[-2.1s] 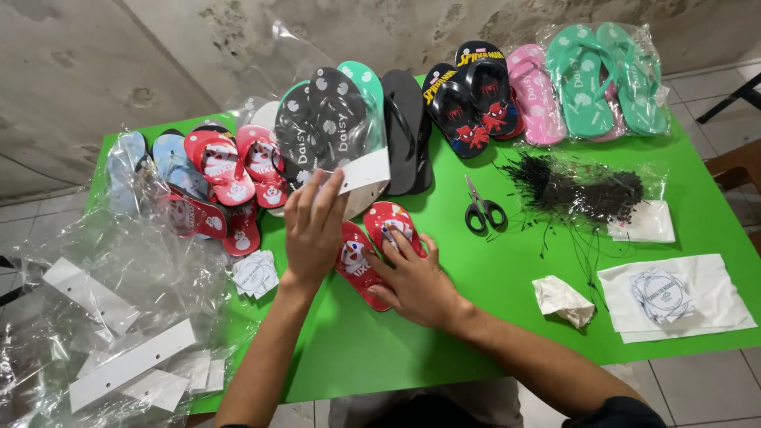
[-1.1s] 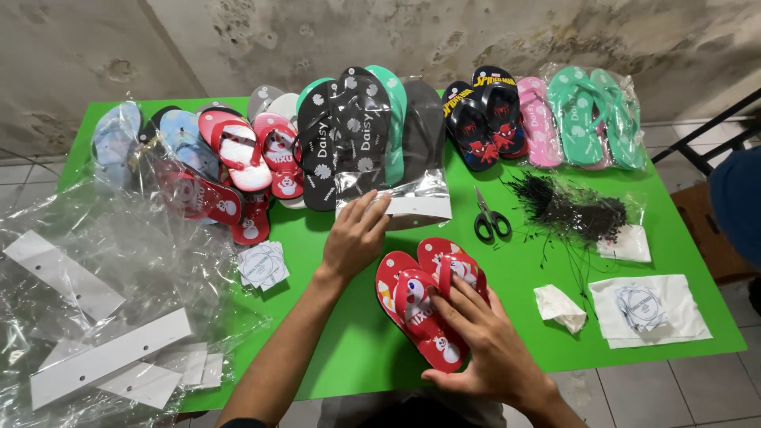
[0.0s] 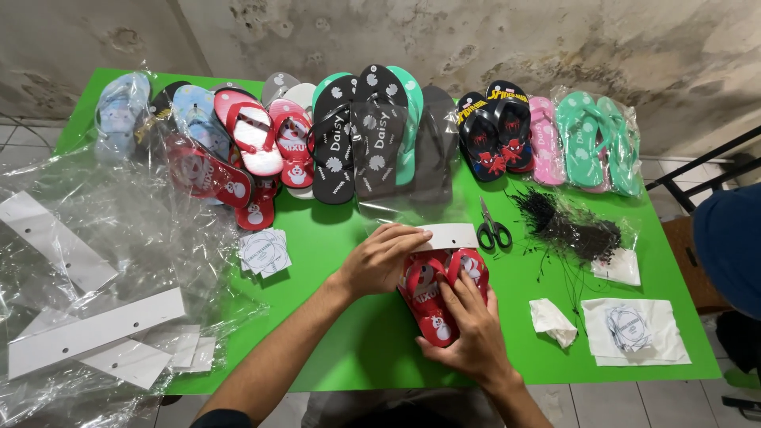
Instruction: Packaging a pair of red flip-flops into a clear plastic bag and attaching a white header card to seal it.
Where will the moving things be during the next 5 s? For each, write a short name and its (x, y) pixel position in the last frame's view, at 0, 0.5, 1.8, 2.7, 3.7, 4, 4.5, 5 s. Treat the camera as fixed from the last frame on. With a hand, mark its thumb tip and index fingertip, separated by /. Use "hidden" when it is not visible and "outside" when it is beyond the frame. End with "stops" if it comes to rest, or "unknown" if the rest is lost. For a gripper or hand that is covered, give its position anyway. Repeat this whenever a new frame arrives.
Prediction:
pair of red flip-flops: (444, 291) (449, 290) (433, 256) (448, 234) (412, 240) (409, 242) (412, 239) (415, 232)
clear plastic bag with white header card: (414, 176) (423, 185) (413, 206) (452, 240) (421, 265) stops
left hand: (408, 248)/(427, 237) (374, 220)/(370, 208) (407, 281)/(434, 266) (434, 343)/(429, 330) (360, 210)/(430, 229) (359, 206)/(428, 223) (327, 213)/(376, 223) (328, 218)/(373, 225)
right hand: (416, 341)/(440, 279) (419, 335)/(455, 274) (406, 301)/(426, 257) (413, 277)/(451, 234) (395, 285)/(416, 233) (382, 294)/(402, 236) (377, 296)/(409, 229) (379, 284)/(410, 229)

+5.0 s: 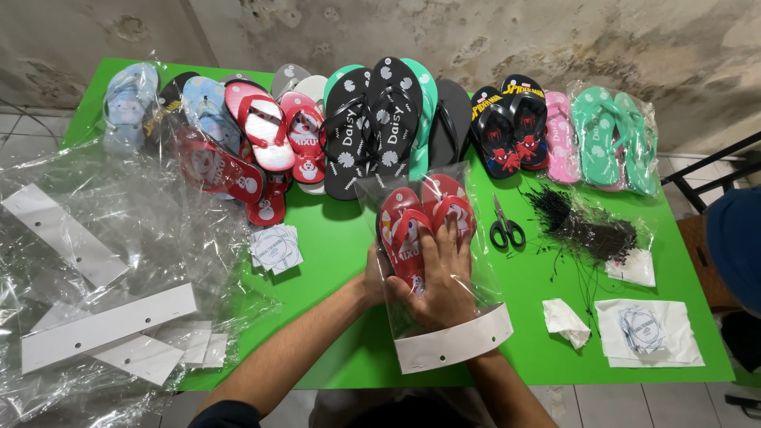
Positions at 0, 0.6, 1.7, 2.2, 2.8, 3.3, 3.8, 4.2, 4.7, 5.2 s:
pair of red flip-flops: (426, 232) (420, 230) (419, 226) (411, 217) (372, 186) (357, 176) (346, 174) (341, 171) (344, 173) (352, 177)
clear plastic bag with white header card: (433, 264) (428, 261) (426, 261) (418, 248) (387, 219) (375, 206) (362, 208) (359, 204) (358, 207) (364, 212)
left hand: (336, 216)/(382, 224) (339, 217)/(380, 222) (382, 211)/(428, 214) (375, 211)/(426, 219) (328, 186)/(378, 167) (304, 183)/(367, 157) (295, 179)/(359, 152) (292, 180)/(356, 153) (295, 179)/(363, 155) (299, 182)/(370, 161)
right hand: (389, 285)/(421, 229) (397, 310)/(411, 243) (392, 299)/(413, 240) (392, 303)/(412, 250) (427, 324)/(416, 323) (336, 367)/(330, 307) (339, 300)/(363, 276) (410, 274)/(448, 246) (335, 338)/(350, 289) (423, 291)/(457, 252)

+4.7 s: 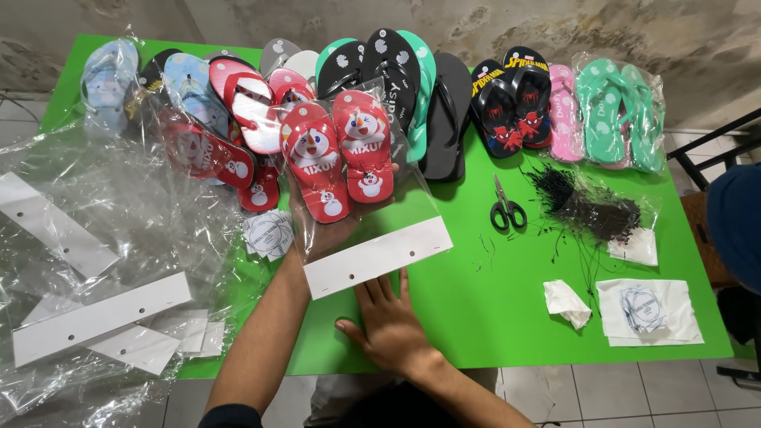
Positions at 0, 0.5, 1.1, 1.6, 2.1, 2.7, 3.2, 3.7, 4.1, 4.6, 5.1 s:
pair of red flip-flops: (339, 153) (348, 158) (354, 160) (360, 161) (369, 164) (405, 185) (436, 206) (425, 240) (410, 252) (416, 247) (416, 239)
clear plastic bag with white header card: (356, 189) (362, 194) (368, 195) (371, 197) (380, 201) (405, 219) (437, 237) (423, 268) (405, 282) (415, 273) (420, 265)
left hand: (287, 160)/(359, 134) (291, 163)/(366, 140) (299, 165)/(375, 145) (306, 172)/(366, 156) (324, 182)/(367, 176) (335, 177)/(369, 178) (375, 171)/(421, 200) (384, 185)/(389, 196) (375, 186)/(371, 209) (371, 188)/(366, 204) (364, 185)/(364, 193)
right hand: (335, 323)/(349, 274) (424, 274)/(459, 233) (368, 316)/(377, 274) (465, 266)/(482, 240) (536, 224)/(546, 223) (497, 199)/(484, 183) (487, 190)/(477, 178) (473, 206)/(471, 218) (471, 212)/(471, 229) (470, 209)/(471, 217) (413, 272)/(417, 203)

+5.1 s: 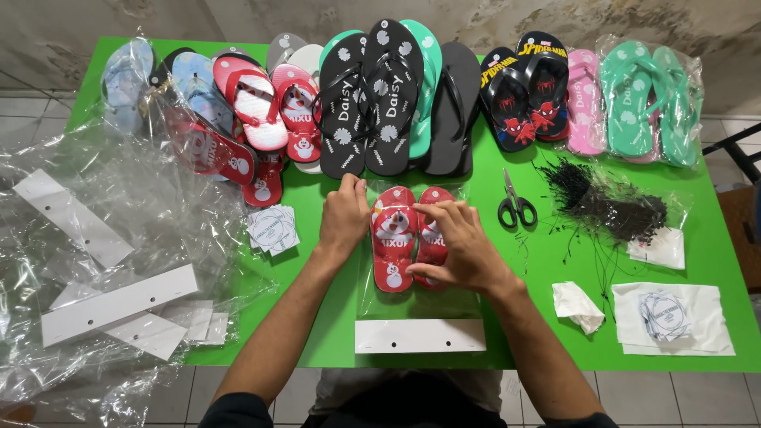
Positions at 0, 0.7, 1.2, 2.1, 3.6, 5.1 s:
crumpled white tissue: (577, 306) (577, 306) (577, 306) (425, 221) (378, 231) (393, 236)
right hand: (409, 271)/(413, 202) (420, 269)/(423, 194) (547, 294)/(561, 265) (421, 215)/(414, 212) (385, 245)/(376, 233) (411, 241)/(397, 242)

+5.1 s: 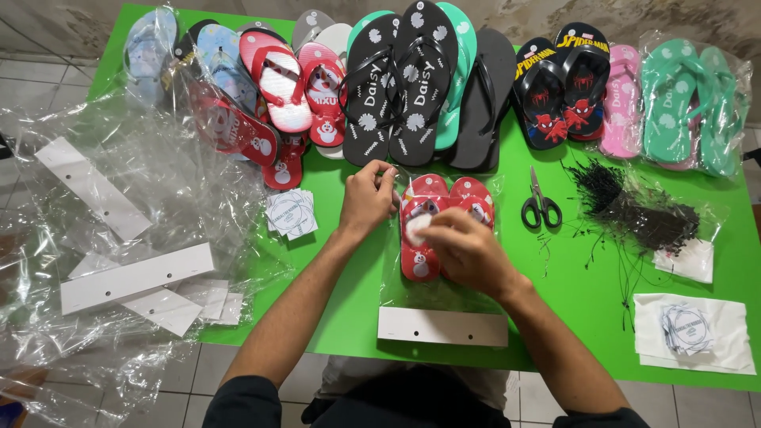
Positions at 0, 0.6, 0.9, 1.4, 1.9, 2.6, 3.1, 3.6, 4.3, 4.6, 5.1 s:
pair of red flip-flops: (444, 226) (433, 237) (436, 232) (442, 251) (446, 252) (441, 245) (439, 244) (440, 241) (444, 230) stops
clear plastic bag with white header card: (444, 256) (427, 266) (431, 260) (437, 278) (441, 281) (434, 272) (433, 272) (434, 268) (439, 261) stops
crumpled white tissue: (419, 229) (435, 214) (420, 258) (433, 200) (421, 192) (470, 196) (443, 196) (470, 189) (471, 215) (449, 216) (498, 278)
left hand: (392, 171)/(398, 175) (392, 173)/(395, 177) (390, 170)/(394, 176) (405, 182)/(408, 185) (401, 181)/(407, 189) (396, 173)/(398, 182) (394, 172)/(398, 181) (392, 171)/(396, 181) (387, 169)/(393, 177) stops
right hand: (434, 235)/(419, 235) (445, 223)/(429, 220) (435, 269)/(423, 272) (447, 205)/(438, 198) (418, 236)/(402, 213) (486, 213)/(467, 179) (451, 222)/(435, 216) (482, 195)/(461, 194) (480, 208)/(469, 206) (458, 217)/(448, 215) (506, 278)/(492, 287)

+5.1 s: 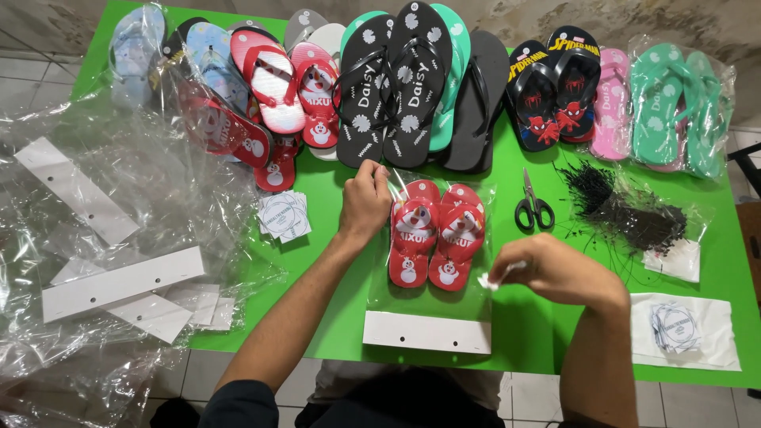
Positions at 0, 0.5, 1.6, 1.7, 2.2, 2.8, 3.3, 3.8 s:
crumpled white tissue: (492, 279) (479, 197) (425, 241) (419, 247) (454, 300) (403, 258) (433, 247) (443, 298)
right hand: (500, 278)/(486, 288) (496, 206)/(482, 202) (447, 253)/(425, 250) (439, 254)/(416, 252) (452, 298)/(451, 308) (419, 272)/(401, 271) (452, 248)/(435, 254) (447, 289)/(437, 303)

